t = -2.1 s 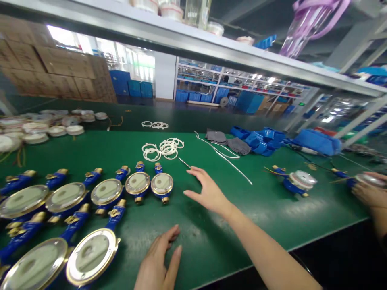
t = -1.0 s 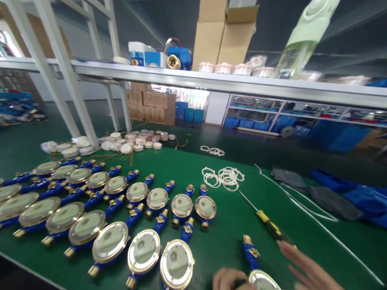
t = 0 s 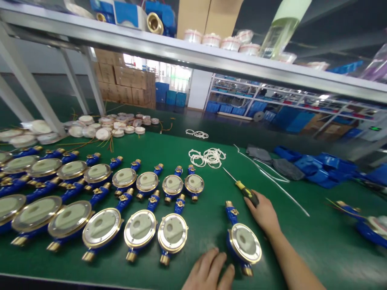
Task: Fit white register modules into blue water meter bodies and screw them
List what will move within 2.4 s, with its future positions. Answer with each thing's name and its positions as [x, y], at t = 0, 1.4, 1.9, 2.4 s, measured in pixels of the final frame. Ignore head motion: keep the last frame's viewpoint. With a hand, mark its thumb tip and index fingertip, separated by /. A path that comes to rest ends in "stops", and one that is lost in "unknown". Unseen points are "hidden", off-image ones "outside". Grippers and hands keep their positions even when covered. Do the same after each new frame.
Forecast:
blue water meter body with brass rim: [244, 241] [224, 249] [215, 249] [213, 255]
right hand: [246, 196]/[249, 191] [197, 233]/[192, 225] [201, 232]/[195, 224] [201, 231]/[195, 224]

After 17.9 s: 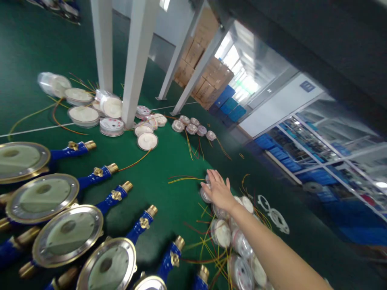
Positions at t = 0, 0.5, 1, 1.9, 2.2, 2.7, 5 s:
pile of white register modules: [233, 230] [241, 250] [247, 250] stops
right hand: [202, 183]/[207, 171] [235, 246]/[235, 218] unknown

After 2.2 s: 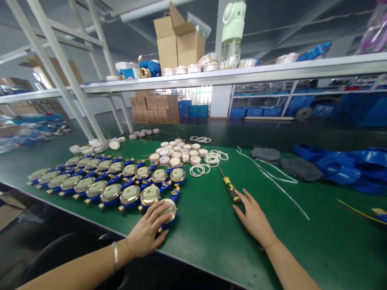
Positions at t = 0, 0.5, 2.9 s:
right hand: [235, 204]/[235, 191] [234, 203]/[235, 191] [213, 176]/[223, 171]

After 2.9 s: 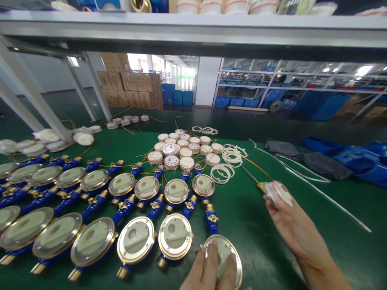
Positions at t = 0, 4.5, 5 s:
white register module with red dials: [278, 195] [278, 208] [278, 208]
right hand: [274, 196]/[277, 183] [267, 215]/[286, 193] [265, 214]/[284, 194]

